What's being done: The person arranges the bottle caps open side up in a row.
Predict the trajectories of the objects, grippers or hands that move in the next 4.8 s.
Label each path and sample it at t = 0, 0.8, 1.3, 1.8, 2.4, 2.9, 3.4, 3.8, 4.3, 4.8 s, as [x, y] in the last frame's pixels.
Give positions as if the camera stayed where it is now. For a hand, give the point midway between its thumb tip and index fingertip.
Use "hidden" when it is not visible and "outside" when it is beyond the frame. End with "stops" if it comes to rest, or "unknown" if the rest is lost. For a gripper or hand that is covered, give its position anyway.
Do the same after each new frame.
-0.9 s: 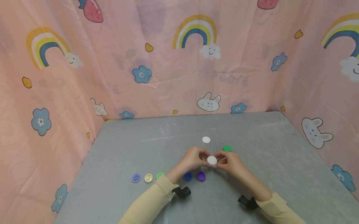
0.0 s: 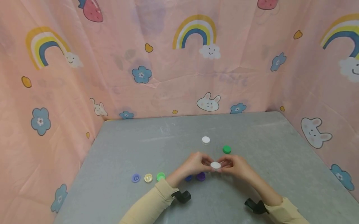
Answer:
off-white bottle cap: [215, 166] [218, 164] [219, 163] [219, 163] [216, 162] [216, 163] [216, 168] [216, 172] [215, 174] [215, 176]
left hand: [219, 166] [221, 163] [221, 161] [222, 161] [220, 162] [220, 163] [219, 168] [219, 172] [218, 174] [218, 175]
right hand: [222, 166] [224, 162] [226, 161] [225, 160] [224, 160] [223, 163] [222, 168] [223, 172] stops

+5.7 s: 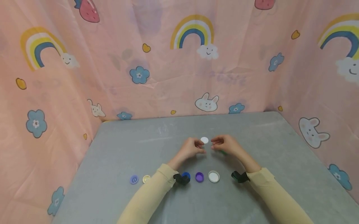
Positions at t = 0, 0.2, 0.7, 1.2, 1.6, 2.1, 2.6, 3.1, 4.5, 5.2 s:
white bottle cap: [204, 140] [204, 140] [205, 140] [204, 140] [204, 140] [205, 139] [209, 143] [215, 151] [228, 165] [231, 165]
left hand: [210, 148] [207, 143] [207, 140] [207, 141] [207, 141] [209, 141] [213, 144] [218, 152] [231, 166] [233, 164]
right hand: [216, 143] [214, 139] [212, 139] [210, 141] [210, 141] [211, 140] [215, 144] [220, 152] [233, 165] [239, 163]

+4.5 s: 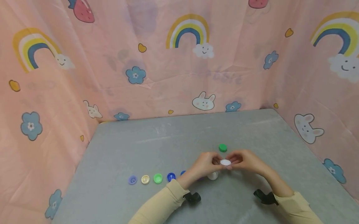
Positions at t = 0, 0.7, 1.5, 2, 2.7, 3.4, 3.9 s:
white bottle cap: [225, 162] [229, 162] [228, 162] [227, 162] [227, 167] [227, 171] [226, 173]
left hand: [229, 164] [231, 162] [232, 161] [231, 161] [230, 167] [230, 172] [230, 172]
right hand: [231, 162] [236, 160] [235, 160] [235, 161] [233, 168] [234, 172] [234, 172]

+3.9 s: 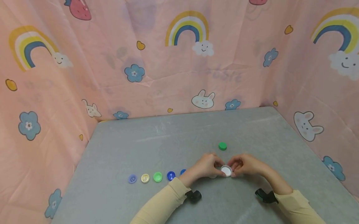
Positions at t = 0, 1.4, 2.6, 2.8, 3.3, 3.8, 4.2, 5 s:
dark green bottle cap: [223, 146] [222, 146] [227, 148] [228, 150] [231, 156] [236, 162] [238, 162] [242, 161]
left hand: [230, 171] [225, 146] [231, 151] [233, 152] [236, 158] [240, 163] [242, 163] [245, 160]
right hand: [234, 170] [228, 147] [232, 150] [234, 151] [236, 157] [240, 163] [243, 162] [248, 159]

